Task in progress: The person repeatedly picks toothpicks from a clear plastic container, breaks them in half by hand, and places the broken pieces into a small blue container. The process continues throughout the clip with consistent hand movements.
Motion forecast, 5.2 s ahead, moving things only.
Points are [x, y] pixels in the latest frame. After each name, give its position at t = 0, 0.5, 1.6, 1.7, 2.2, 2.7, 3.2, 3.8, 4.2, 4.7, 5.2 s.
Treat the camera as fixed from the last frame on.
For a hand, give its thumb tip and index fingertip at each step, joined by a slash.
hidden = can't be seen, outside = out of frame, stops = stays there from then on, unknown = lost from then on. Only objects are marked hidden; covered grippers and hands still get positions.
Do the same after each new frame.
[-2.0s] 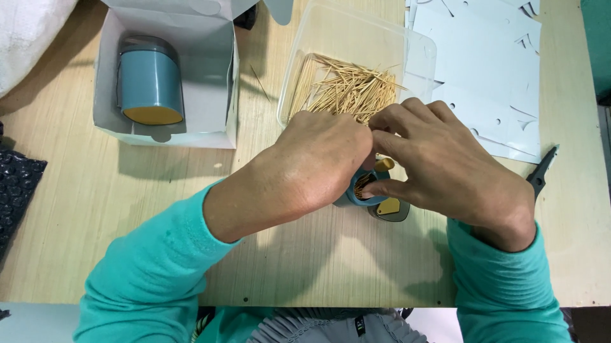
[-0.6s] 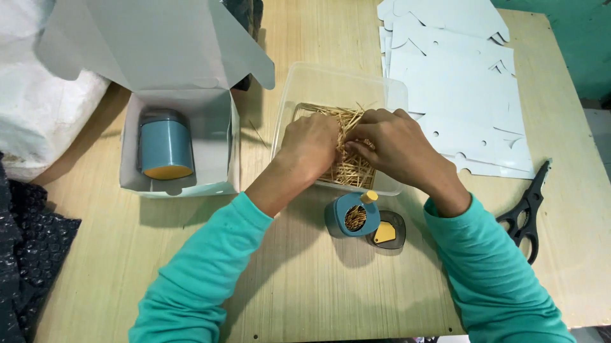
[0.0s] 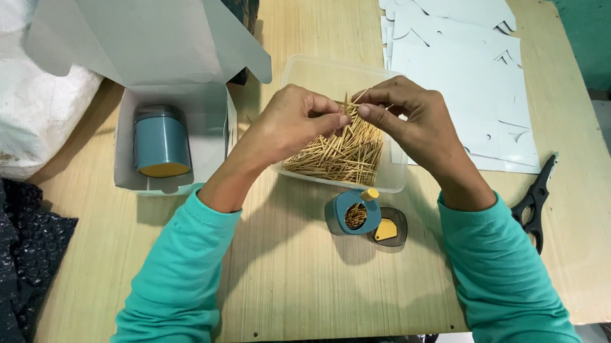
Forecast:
small bunch of toothpicks: [347, 110] [352, 112] [357, 114] [358, 115] [351, 117] [357, 115] [353, 123] [365, 186] [352, 205] hidden hidden
left hand: [339, 121]/[347, 121] [355, 129]/[351, 127] [365, 138]/[360, 131] [364, 140]/[361, 134] [356, 129]/[356, 130] [364, 134]/[363, 132] [362, 136]/[355, 138] [372, 194]/[350, 195] [345, 215]/[339, 206] [332, 201]/[332, 206] [337, 197]/[326, 205]
right hand: [359, 108]/[357, 100] [356, 109]/[352, 106] [367, 110]/[363, 104] [368, 107]/[363, 101] [395, 85]/[388, 85] [361, 112]/[365, 97] [360, 116]/[362, 93] [374, 192]/[367, 174] [359, 212]/[350, 204] [356, 197]/[350, 179] [364, 222]/[369, 202]

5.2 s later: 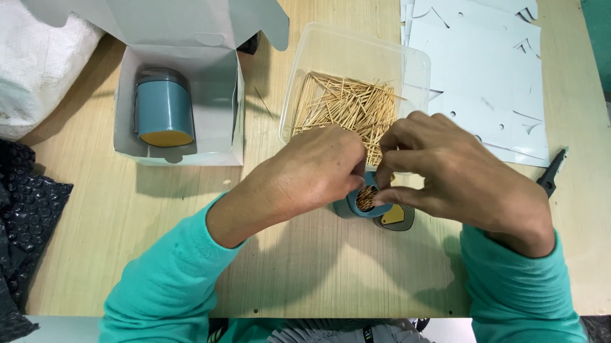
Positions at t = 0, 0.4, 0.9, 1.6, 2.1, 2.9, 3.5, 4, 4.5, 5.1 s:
small bunch of toothpicks: hidden hidden hidden hidden hidden [352, 105] [373, 121] [381, 118] [376, 124] [378, 114]
left hand: [350, 180]/[338, 188] [351, 179]/[342, 182] [317, 109]/[315, 126] [318, 112]/[320, 115] [319, 116]/[324, 120] [356, 116]/[351, 114] [380, 128]/[375, 122] [384, 128]/[379, 124] [382, 135]/[375, 137] [379, 125]/[377, 122]
right hand: [378, 207]/[385, 187] [376, 191]/[383, 178] [382, 150]/[385, 139] [360, 126]/[362, 125] [360, 128]/[362, 126] [387, 92]/[386, 77] [407, 82]/[406, 76] [407, 83]/[401, 69] [395, 98]/[391, 94] [387, 103]/[378, 91]

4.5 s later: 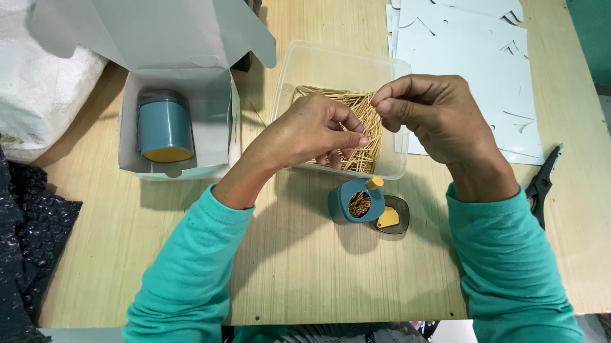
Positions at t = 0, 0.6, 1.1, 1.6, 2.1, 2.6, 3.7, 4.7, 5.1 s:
small bunch of toothpicks: [364, 132] [364, 123] [365, 124] [372, 176] [366, 181] [362, 197] hidden hidden hidden
left hand: [370, 143]/[363, 145] [366, 133]/[364, 131] [369, 137]/[365, 140] [374, 181]/[357, 186] [371, 180]/[362, 185] [365, 199]/[352, 189] [340, 191]/[327, 190] [307, 136]/[312, 138] [323, 120]/[321, 133]
right hand: [379, 108]/[376, 104] [371, 113]/[363, 101] [369, 118]/[366, 105] [389, 168]/[377, 163] [380, 175]/[370, 167] [370, 195]/[363, 190] [358, 195]/[356, 182] [351, 134]/[349, 132] [367, 105]/[364, 100]

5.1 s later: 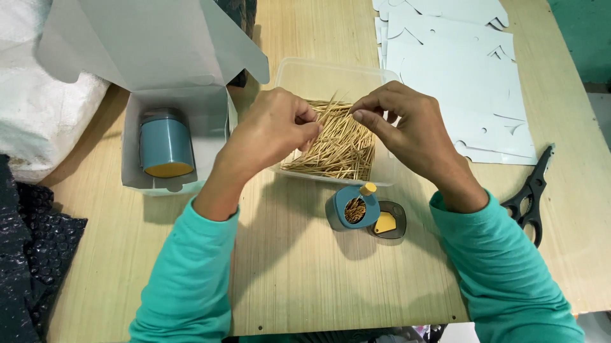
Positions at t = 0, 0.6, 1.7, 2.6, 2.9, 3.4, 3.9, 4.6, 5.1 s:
small bunch of toothpicks: [323, 116] [336, 129] [350, 110] [348, 115] [346, 115] [361, 107] [358, 118] [356, 115] [361, 144]
left hand: [315, 130]/[313, 143] [338, 136]/[337, 140] [347, 130]/[346, 125] [356, 128]/[350, 125] [357, 130]/[349, 131] [330, 132]/[340, 127] [331, 133]/[334, 135] [350, 106]/[357, 98] [370, 160]/[370, 82]
right hand: [356, 115]/[353, 110] [364, 92]/[357, 96] [353, 113]/[352, 113] [353, 107]/[354, 110] [349, 118]/[349, 112] [365, 100]/[366, 99] [359, 118]/[359, 116] [359, 107]/[360, 110] [363, 137]/[362, 132]

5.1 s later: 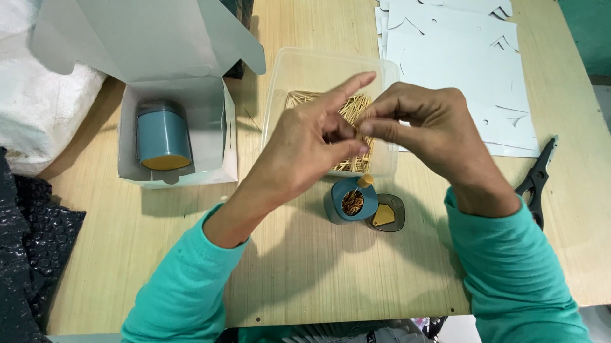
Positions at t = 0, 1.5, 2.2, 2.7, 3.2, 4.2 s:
small bunch of toothpicks: [360, 136] [354, 189] hidden hidden hidden hidden
left hand: [369, 152]/[370, 72] [357, 186]/[372, 101] [344, 191]/[370, 117] [338, 188]/[369, 119] [326, 140]/[339, 124] [339, 104]/[335, 119]
right hand: [363, 129]/[362, 124] [361, 185]/[348, 176] [350, 192]/[345, 182] [350, 195]/[352, 185] [356, 171]/[362, 163] [361, 95]/[356, 81]

